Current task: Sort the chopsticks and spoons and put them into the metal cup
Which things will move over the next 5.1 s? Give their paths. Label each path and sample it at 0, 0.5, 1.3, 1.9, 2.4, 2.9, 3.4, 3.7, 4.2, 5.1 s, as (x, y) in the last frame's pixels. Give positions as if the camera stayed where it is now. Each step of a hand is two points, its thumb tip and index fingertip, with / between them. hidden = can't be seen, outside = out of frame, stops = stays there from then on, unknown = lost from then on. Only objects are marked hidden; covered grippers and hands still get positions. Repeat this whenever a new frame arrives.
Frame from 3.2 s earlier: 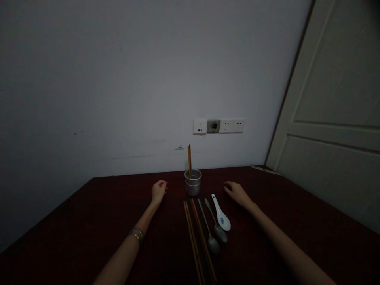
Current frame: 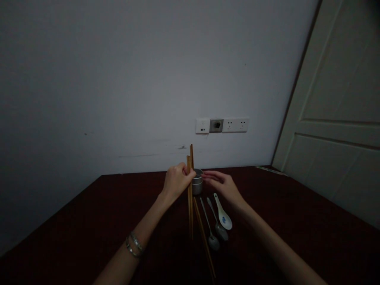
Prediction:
pair of light wooden chopsticks: (190, 199) (194, 201) (194, 197) (193, 199) (194, 200) (195, 200) (197, 201) (196, 200) (195, 200) (185, 191)
left hand: (191, 171)/(187, 176) (194, 172)/(191, 178) (198, 171)/(199, 173) (198, 173)/(201, 174) (200, 176)/(202, 176) (201, 177)/(204, 178) (202, 178)/(204, 180) (200, 178)/(203, 180) (200, 179)/(204, 180) (185, 167)/(186, 168)
right hand: (207, 180)/(203, 174) (187, 196)/(184, 195) (192, 200)/(186, 193) (202, 164)/(197, 155) (198, 168)/(193, 163) (198, 169)/(192, 165) (198, 169)/(191, 167) (197, 169)/(191, 166) (197, 171)/(192, 167) (183, 183)/(182, 184)

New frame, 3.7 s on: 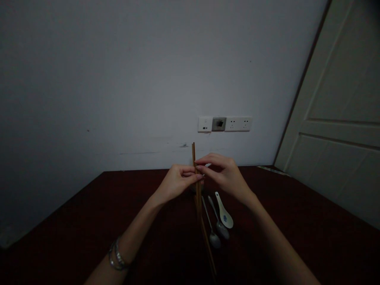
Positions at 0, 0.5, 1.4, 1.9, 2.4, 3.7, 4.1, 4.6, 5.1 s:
pair of light wooden chopsticks: (198, 198) (196, 198) (185, 189) (183, 192) (196, 157) (194, 160) (194, 161) (194, 161) (197, 162)
left hand: (203, 176)/(206, 178) (203, 178)/(206, 179) (188, 165)/(189, 166) (189, 165)/(189, 167) (175, 162)/(176, 163) (171, 174)/(173, 178) stops
right hand: (200, 168)/(194, 164) (200, 169)/(194, 165) (185, 181)/(184, 181) (183, 184)/(185, 184) (200, 152)/(200, 153) (195, 157)/(196, 158) (195, 159)/(197, 160) (196, 161)/(197, 160) (204, 163)/(204, 162)

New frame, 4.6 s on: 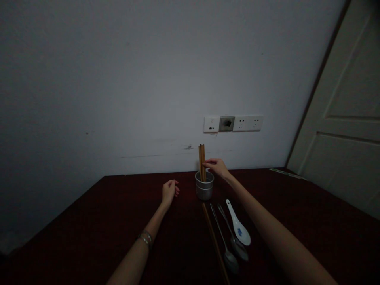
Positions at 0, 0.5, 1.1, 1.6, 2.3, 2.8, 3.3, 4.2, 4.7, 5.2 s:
pair of light wooden chopsticks: (203, 167) (211, 169) stops
pair of brown wooden chopsticks: (214, 241) (214, 241) (214, 241) (214, 241) (214, 239) (214, 243) (211, 244) (208, 211) (215, 213) (213, 215)
left hand: (175, 180)/(178, 184) (175, 180)/(178, 184) (174, 181)/(177, 182) (176, 185)/(178, 188) (209, 214)/(205, 216) (210, 215)/(205, 215) (209, 216)/(206, 213) (209, 174)/(205, 179) (221, 182)/(215, 185) (221, 189)/(219, 182)
right hand: (203, 164)/(204, 164) (212, 167)/(212, 165) (245, 200)/(240, 192) (245, 201)/(240, 195) (245, 202)/(240, 195) (246, 202)/(240, 195) (246, 202)/(240, 196) (232, 193)/(224, 184) (218, 208)/(209, 205) (217, 217)/(207, 210)

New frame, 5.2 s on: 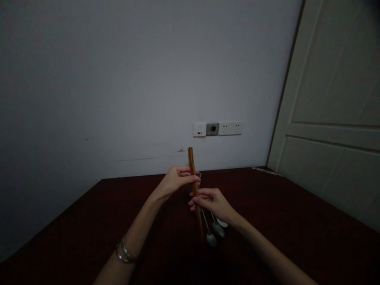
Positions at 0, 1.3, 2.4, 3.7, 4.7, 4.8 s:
pair of brown wooden chopsticks: (197, 203) (194, 201) (193, 202) (185, 193) stops
left hand: (199, 178)/(199, 174) (199, 183)/(201, 183) (199, 184)/(202, 183) (187, 175)/(189, 173) stops
right hand: (195, 198)/(190, 196) (194, 172)/(191, 168) (195, 175)/(190, 172) (182, 190)/(182, 190) stops

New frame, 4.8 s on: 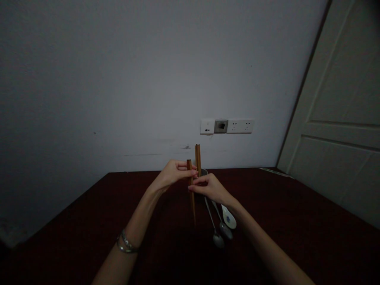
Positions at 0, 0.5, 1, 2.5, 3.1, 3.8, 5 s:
pair of brown wooden chopsticks: (192, 192) (205, 161) (205, 153) (201, 165) stops
left hand: (197, 174)/(198, 170) (172, 164)/(174, 166) (170, 178)/(171, 181) (170, 179)/(172, 182) (170, 179)/(172, 182) (171, 180)/(172, 183) (187, 198)/(184, 202)
right hand: (189, 188)/(190, 191) (206, 155)/(205, 158) (205, 145)/(206, 147) (200, 163)/(201, 165) (201, 164)/(201, 165) (230, 186)/(229, 185) (236, 193)/(235, 188)

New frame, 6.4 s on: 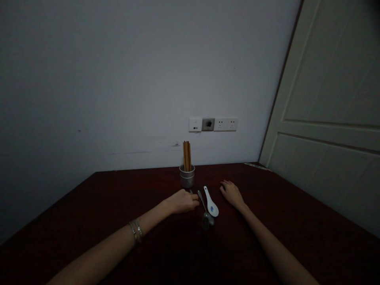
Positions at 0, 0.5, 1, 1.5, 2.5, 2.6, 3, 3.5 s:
long-handled metal spoon: (199, 209) (192, 168) (185, 173) (187, 174) (191, 148) (193, 146) (193, 158) (192, 164)
left hand: (195, 205)/(196, 206) (191, 173)/(192, 173) (189, 173)/(187, 175) (189, 176)/(188, 178) (175, 164)/(176, 167) (174, 166)/(175, 170) (171, 173)/(171, 177) (171, 176)/(171, 180)
right hand: (222, 187)/(220, 183) (222, 187)/(220, 183) (221, 187)/(220, 183) (211, 173)/(210, 173) (190, 139)/(191, 141) (191, 139)/(193, 142) (193, 151)/(194, 153) (191, 161)/(192, 163)

